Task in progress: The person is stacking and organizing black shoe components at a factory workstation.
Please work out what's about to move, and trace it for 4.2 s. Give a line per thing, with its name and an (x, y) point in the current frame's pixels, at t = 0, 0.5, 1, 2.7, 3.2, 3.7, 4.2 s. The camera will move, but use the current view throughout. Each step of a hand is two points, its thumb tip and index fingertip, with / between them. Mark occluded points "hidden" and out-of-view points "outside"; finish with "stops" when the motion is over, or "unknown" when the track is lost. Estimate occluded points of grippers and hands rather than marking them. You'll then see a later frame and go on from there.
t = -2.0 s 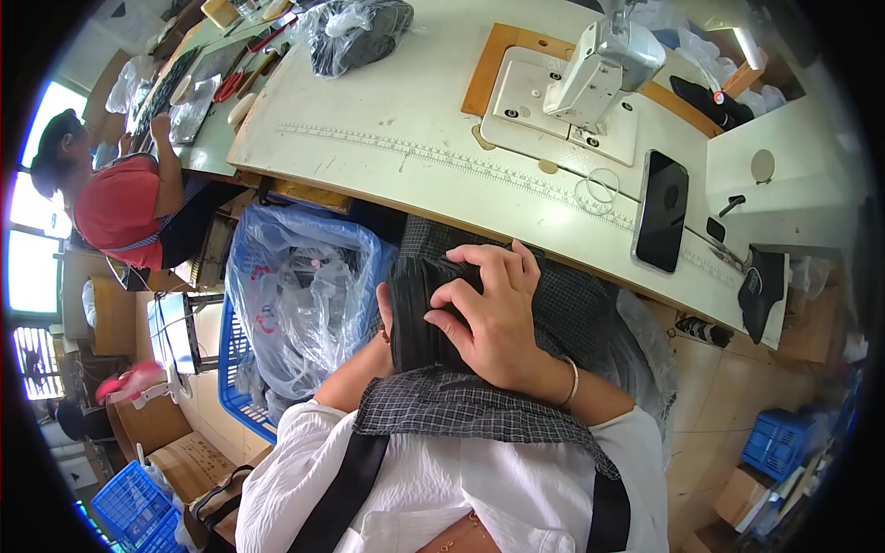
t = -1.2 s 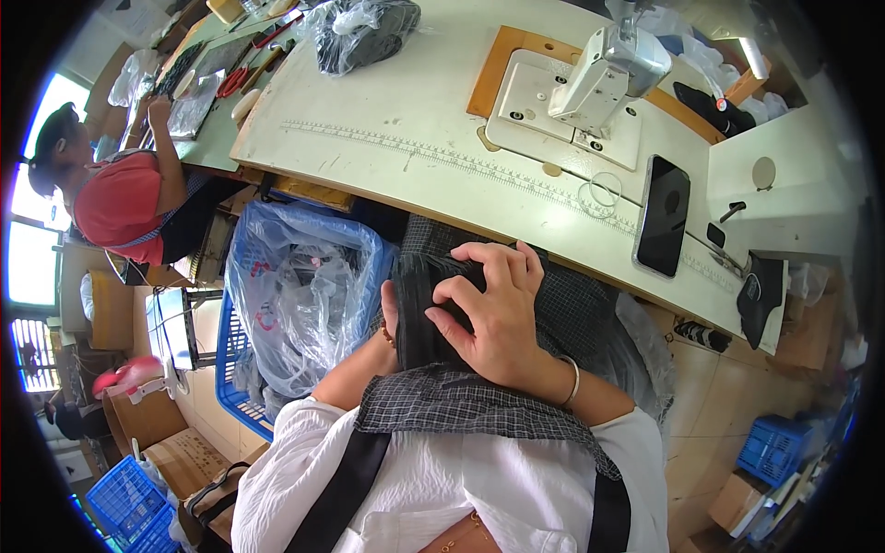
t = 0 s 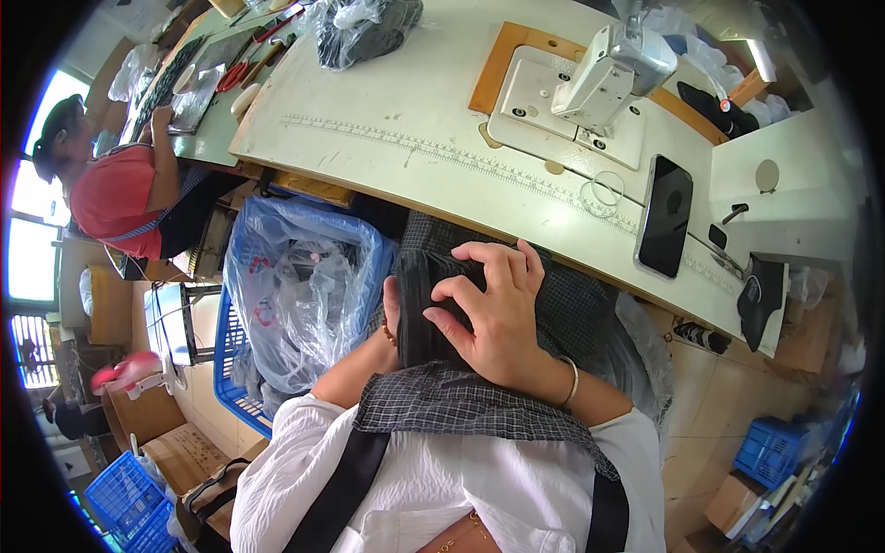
stack of black shoe tongues: (426, 308) (425, 310) (426, 312) (426, 311) (437, 312) (480, 197) (499, 168)
left hand: (398, 266)/(459, 260) (398, 269)/(460, 262) (399, 271)/(463, 263) (413, 274)/(465, 266) (401, 292)/(473, 269) (445, 151)/(501, 151) (488, 117)/(490, 123)
right hand: (438, 309)/(449, 299) (441, 310)/(446, 300) (434, 317)/(446, 306) (440, 314)/(448, 307) (457, 318)/(456, 261) (513, 188)/(511, 130) (507, 150)/(513, 115)

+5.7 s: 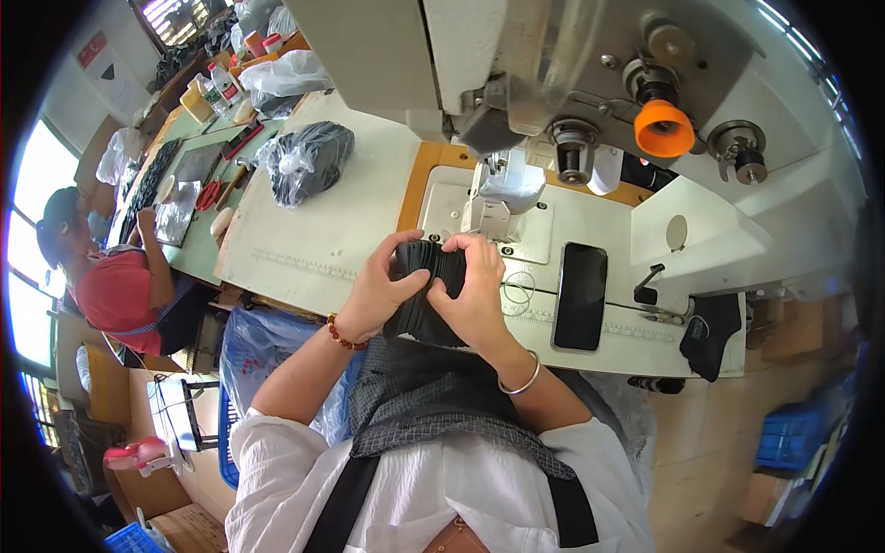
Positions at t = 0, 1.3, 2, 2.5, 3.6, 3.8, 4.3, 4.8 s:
right hand: (438, 283)/(449, 248) (437, 281)/(437, 271) (433, 280)/(439, 267) (420, 292)/(431, 274) (420, 295)/(430, 280) (422, 294)/(432, 278) (430, 291)/(432, 277) (418, 298)/(429, 283)

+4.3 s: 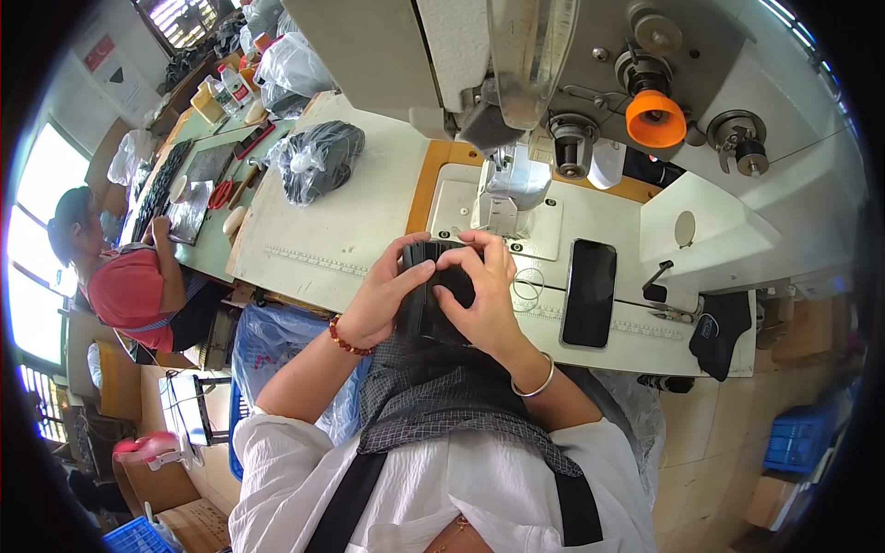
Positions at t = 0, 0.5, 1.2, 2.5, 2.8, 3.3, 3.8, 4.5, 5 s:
right hand: (440, 287)/(441, 273) (427, 293)/(439, 278) (438, 289)/(439, 277) (435, 291)/(439, 280) (431, 292)/(436, 281) (423, 298)/(435, 283) (427, 297)/(437, 281) stops

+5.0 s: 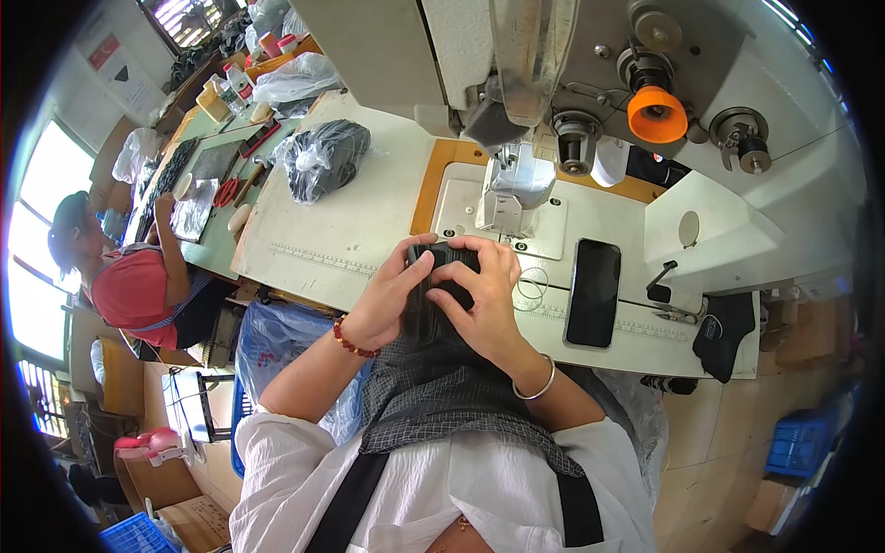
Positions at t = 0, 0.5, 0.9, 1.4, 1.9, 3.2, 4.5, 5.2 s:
stack of black shoe tongues: (437, 292) (439, 290) (451, 292) (467, 290) (460, 288) (464, 285) (449, 277) (411, 288)
left hand: (425, 251)/(436, 241) (430, 251)/(439, 241) (438, 263)/(448, 245) (473, 259)/(489, 270) (470, 255)/(486, 272) (475, 253)/(493, 272) (439, 245)/(464, 265) (383, 247)/(427, 262)
right hand: (434, 294)/(439, 282) (430, 297)/(441, 275) (458, 297)/(492, 250) (471, 320)/(506, 281) (467, 316)/(496, 276) (509, 279)/(493, 266) (478, 287)/(488, 251) (443, 281)/(443, 279)

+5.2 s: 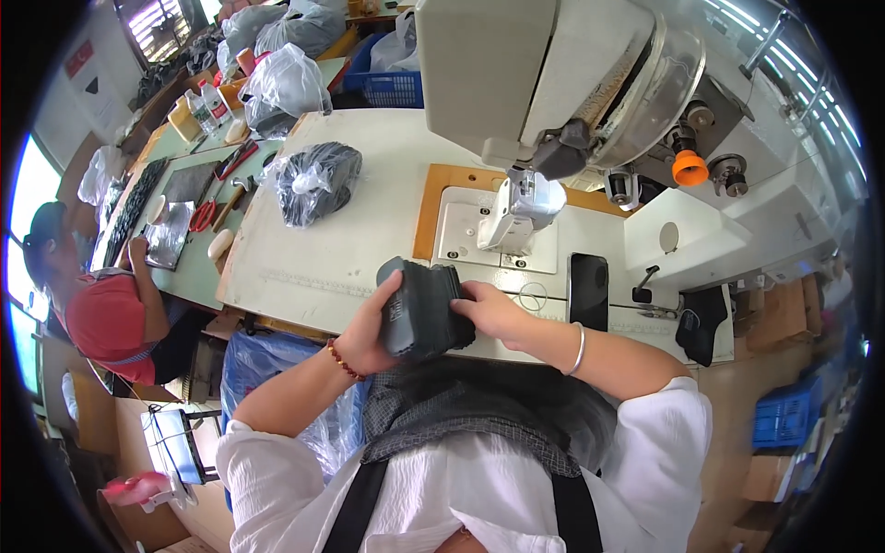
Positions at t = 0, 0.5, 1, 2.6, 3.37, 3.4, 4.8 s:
stack of black shoe tongues: (422, 310) (357, 222) (386, 219) stops
clear plastic bag of black pieces: (317, 182) (317, 182) (317, 182) (293, 229) (297, 241) (297, 241) (296, 249)
left hand: (396, 270)/(436, 283) (366, 185)/(380, 200) (393, 181)/(406, 198) (269, 216)/(262, 206) (276, 270)/(271, 255) (277, 270)/(274, 256) (277, 263)/(281, 254)
right hand: (449, 301)/(445, 300) (386, 227)/(388, 233) (411, 191)/(406, 194) (289, 207)/(284, 206) (295, 263)/(285, 250) (295, 265)/(285, 252) (291, 255)/(281, 254)

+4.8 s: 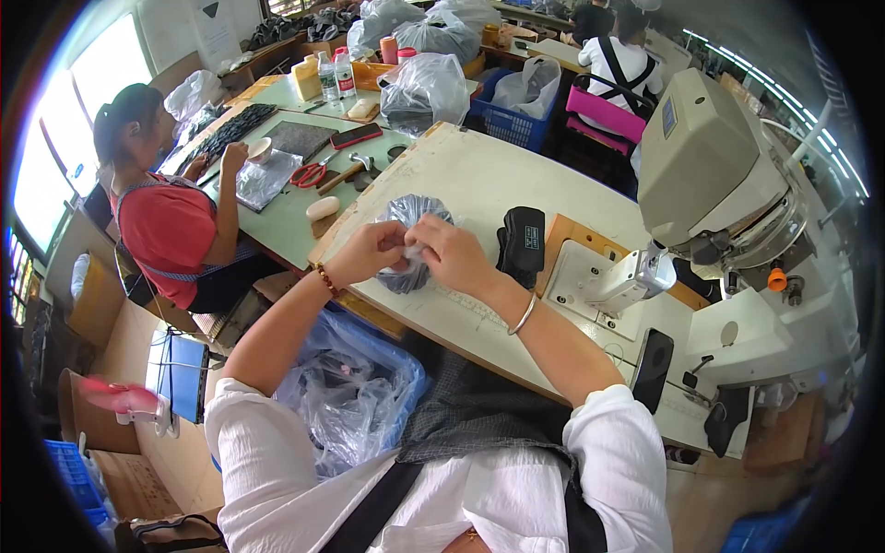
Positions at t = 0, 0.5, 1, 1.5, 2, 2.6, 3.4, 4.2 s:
clear plastic bag of black pieces: (411, 243) (410, 244) (412, 247) (414, 247) (411, 250) (417, 248) (411, 247) (389, 246)
left hand: (401, 249)/(406, 243) (411, 253)/(413, 250) (407, 242)/(412, 247) (400, 231)/(414, 240) (402, 235)/(412, 250) (401, 226)/(412, 229) (384, 212)/(382, 221) (370, 168)/(396, 155)
right hand: (423, 248)/(414, 243) (420, 253)/(421, 240) (426, 252)/(424, 246) (412, 251)/(411, 240) (428, 248)/(418, 241) (416, 257)/(423, 245) (417, 262)/(427, 242) (406, 221)/(406, 211)

